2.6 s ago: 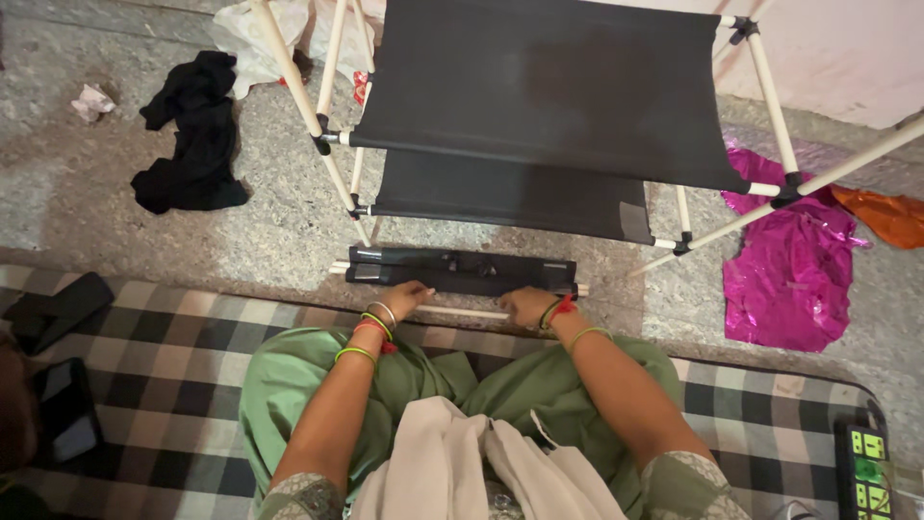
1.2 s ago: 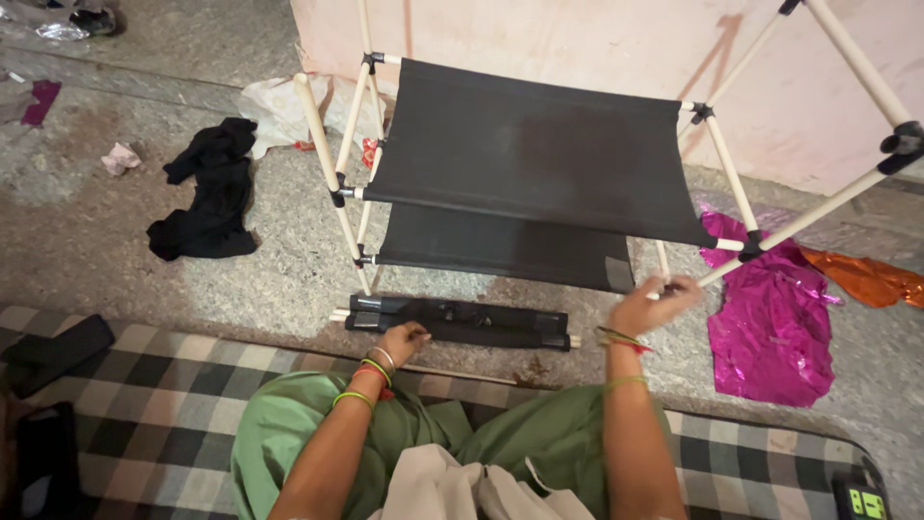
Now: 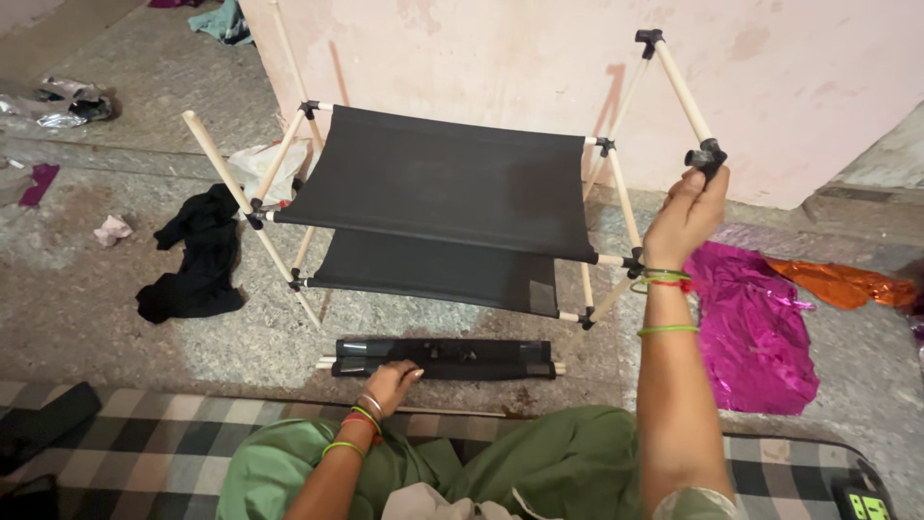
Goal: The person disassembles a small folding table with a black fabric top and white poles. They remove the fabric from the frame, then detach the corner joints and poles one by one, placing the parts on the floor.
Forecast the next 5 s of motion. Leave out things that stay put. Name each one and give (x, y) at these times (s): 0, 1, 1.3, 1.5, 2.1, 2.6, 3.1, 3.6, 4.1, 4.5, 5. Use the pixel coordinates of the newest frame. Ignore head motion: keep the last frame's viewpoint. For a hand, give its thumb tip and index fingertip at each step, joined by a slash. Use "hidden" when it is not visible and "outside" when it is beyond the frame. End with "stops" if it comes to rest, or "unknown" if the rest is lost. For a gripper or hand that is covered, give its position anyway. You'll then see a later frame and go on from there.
white short pole with black end joint: (683, 94) (683, 94) (683, 94) (683, 94) (683, 94) (683, 94) (683, 94) (683, 94) (715, 79) (684, 83) (678, 58)
black plastic corner joint: (706, 156) (706, 156) (706, 156) (706, 156) (706, 156) (706, 156) (729, 152) (735, 147) (727, 140) (676, 154) (672, 109)
left hand: (420, 373)/(415, 372) (658, 247)/(685, 218) (745, 175)/(716, 162) (745, 178)/(709, 168) (741, 174)/(707, 166) (720, 174)/(737, 112) (708, 171)/(713, 180) (704, 162)/(713, 180) (693, 155)/(704, 180) (632, 161)/(644, 175) (661, 75)/(666, 95)
right hand: (699, 168)/(685, 171) (715, 182)/(695, 179) (695, 171)/(686, 169) (700, 170)/(686, 167) (700, 169)/(683, 164) (697, 175)/(676, 181) (709, 179)/(676, 175) (697, 180)/(668, 175) (705, 179)/(681, 166) (694, 172)/(681, 194) (695, 177)/(680, 192)

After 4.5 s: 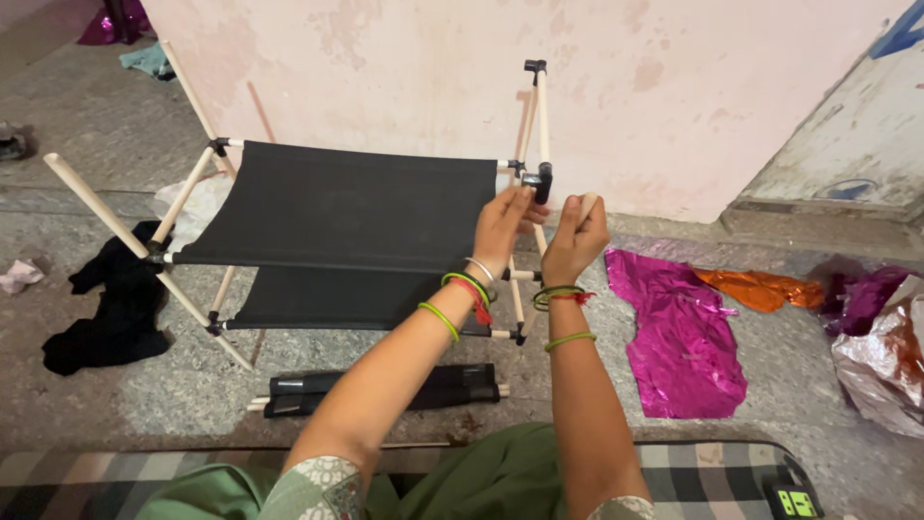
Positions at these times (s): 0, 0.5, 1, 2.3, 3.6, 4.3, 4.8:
white short pole with black end joint: (543, 118) (540, 96) (539, 97) (513, 105) (282, 370) (289, 398) (288, 403)
black plastic corner joint: (539, 181) (534, 142) (530, 144) (474, 161) (367, 411) (373, 413) (376, 408)
left hand: (526, 186)/(541, 198) (544, 109)/(553, 126) (541, 115)/(548, 128) (497, 137)/(496, 151) (358, 405)/(359, 394) (307, 393)/(309, 397) (299, 395)/(304, 398)
right hand: (576, 195)/(570, 215) (577, 199)/(569, 213) (573, 200)/(567, 213) (571, 200)/(565, 213) (365, 422)/(365, 398) (369, 428)/(372, 407) (374, 421)/(374, 399)

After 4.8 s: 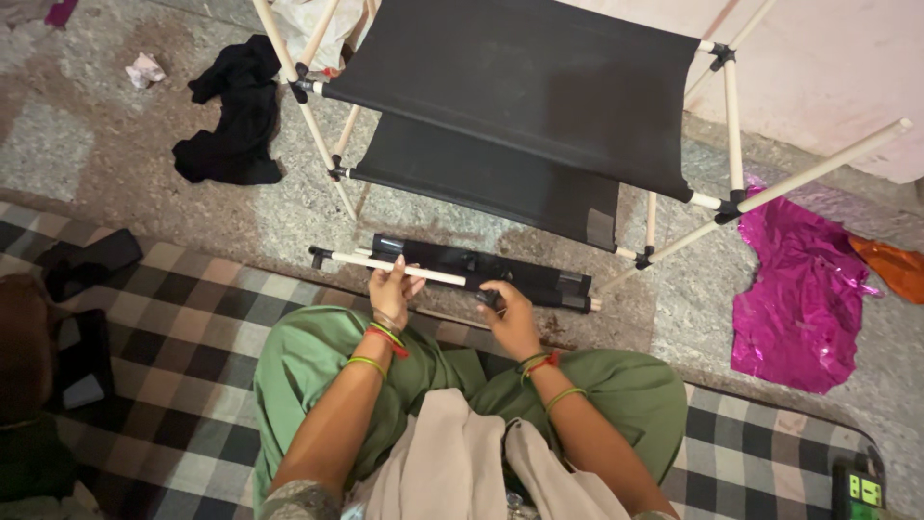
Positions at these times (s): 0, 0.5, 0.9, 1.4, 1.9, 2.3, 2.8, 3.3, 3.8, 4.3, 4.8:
white short pole with black end joint: (397, 269) (408, 271) (428, 253) (442, 278) (429, 275) (419, 269) stops
black plastic corner joint: (491, 299) (506, 303) (505, 299) (499, 302) (467, 305) stops
left hand: (401, 261)/(404, 265) (425, 272)/(422, 266) (428, 278)/(427, 266) (443, 281)/(443, 272) (432, 283)/(442, 273) (429, 283)/(443, 269) (456, 287)/(446, 280) (464, 286)/(440, 281) stops
right hand: (480, 309)/(484, 288) (514, 314)/(506, 295) (506, 311)/(505, 288) (501, 310)/(495, 291) (522, 269)/(503, 272) (509, 273)/(499, 282) (507, 285)/(506, 280) (505, 281)/(501, 286) (505, 288)/(507, 281) (531, 264)/(507, 289) (509, 275)/(499, 288)

